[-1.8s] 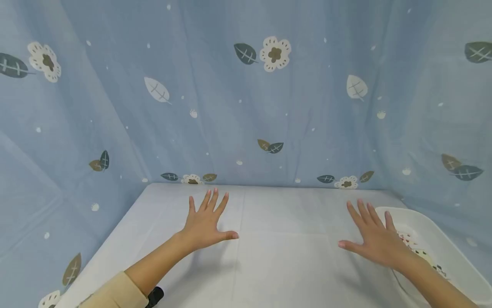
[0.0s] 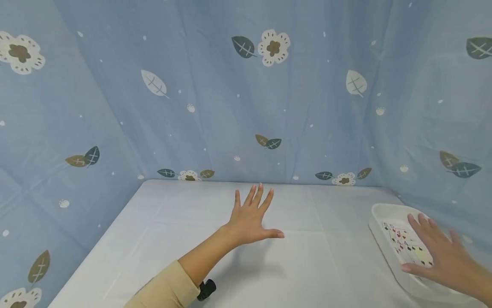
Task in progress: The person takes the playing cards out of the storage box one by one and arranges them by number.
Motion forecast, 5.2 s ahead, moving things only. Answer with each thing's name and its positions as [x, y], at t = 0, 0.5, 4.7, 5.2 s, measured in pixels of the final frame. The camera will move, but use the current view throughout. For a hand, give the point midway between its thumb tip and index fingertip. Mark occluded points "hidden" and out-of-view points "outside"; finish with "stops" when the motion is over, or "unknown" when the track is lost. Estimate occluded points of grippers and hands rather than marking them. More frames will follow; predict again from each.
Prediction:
white plastic storage box: [417, 252] [417, 252] [407, 247] [396, 243]
four of spades card: [421, 254] [421, 254] [406, 251] [395, 246]
left hand: [277, 213] [294, 215] [393, 254] [379, 249]
right hand: [407, 243] [428, 246] unknown

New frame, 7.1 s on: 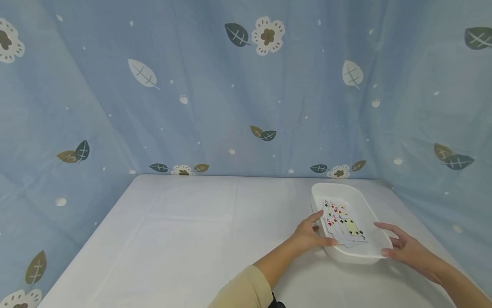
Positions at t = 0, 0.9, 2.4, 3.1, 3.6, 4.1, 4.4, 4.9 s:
white plastic storage box: [349, 222] [335, 221] [312, 219] [300, 216] [292, 216] [283, 216] [278, 215] [277, 216]
four of spades card: [351, 228] [339, 225] [317, 223] [305, 221] [298, 220] [290, 220] [285, 219] [285, 221]
left hand: [331, 228] [316, 226] [290, 224] [277, 222] [268, 222] unknown
right hand: [377, 238] [362, 234] [338, 232] [325, 229] [316, 229] [306, 229] [301, 228] [299, 229]

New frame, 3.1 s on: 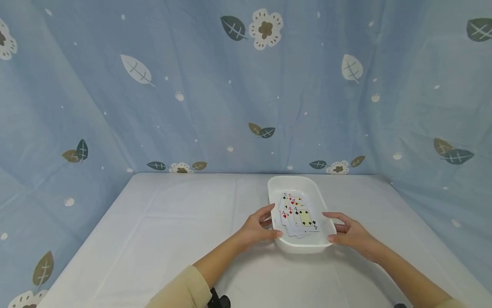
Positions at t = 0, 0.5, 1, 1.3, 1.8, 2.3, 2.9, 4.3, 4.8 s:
white plastic storage box: [300, 214] [292, 213] [283, 213] [277, 213] [277, 214] [276, 217] [277, 220] stops
four of spades card: [305, 218] [298, 218] [290, 218] [285, 217] [284, 219] [284, 221] [284, 224] stops
right hand: [325, 227] [316, 226] [306, 227] [301, 226] [299, 227] [300, 231] [300, 235] stops

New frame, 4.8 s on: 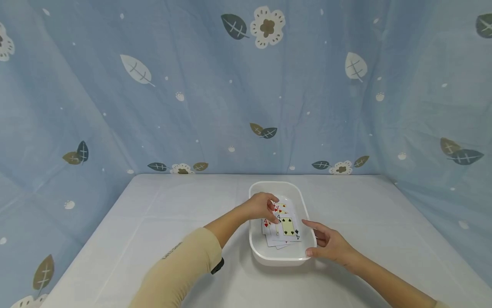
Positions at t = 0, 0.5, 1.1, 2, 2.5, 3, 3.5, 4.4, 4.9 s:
four of spades card: [288, 227] [288, 227] [287, 226] [288, 217] [280, 201] [260, 182] [232, 174] [231, 186] [233, 194]
left hand: [278, 213] [282, 221] [280, 224] [283, 211] [274, 194] [252, 177] [225, 167] [222, 180] [225, 188]
right hand: [304, 238] [304, 237] [304, 237] [304, 236] [304, 237] [305, 239] [305, 238] [306, 240] [312, 243]

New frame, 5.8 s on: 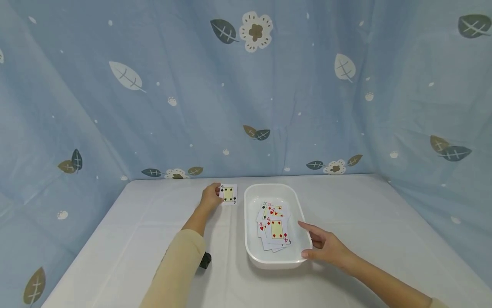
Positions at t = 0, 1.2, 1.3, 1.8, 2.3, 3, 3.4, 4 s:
left hand: [219, 193] [232, 190] [235, 190] [253, 195] [269, 210] [279, 225] [277, 228] [279, 222]

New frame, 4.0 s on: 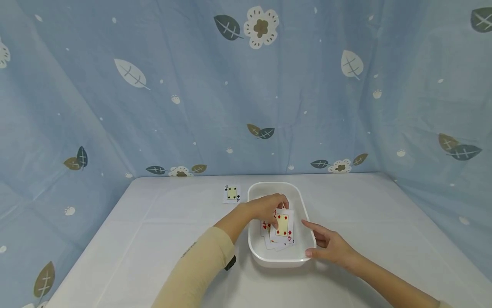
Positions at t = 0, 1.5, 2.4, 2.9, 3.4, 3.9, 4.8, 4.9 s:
four of diamonds card: [282, 224] [274, 201] [237, 185] [216, 185] [209, 192] stops
left hand: [282, 220] [271, 194] [232, 179] [210, 179] [203, 185] [205, 184] [204, 188] [203, 188]

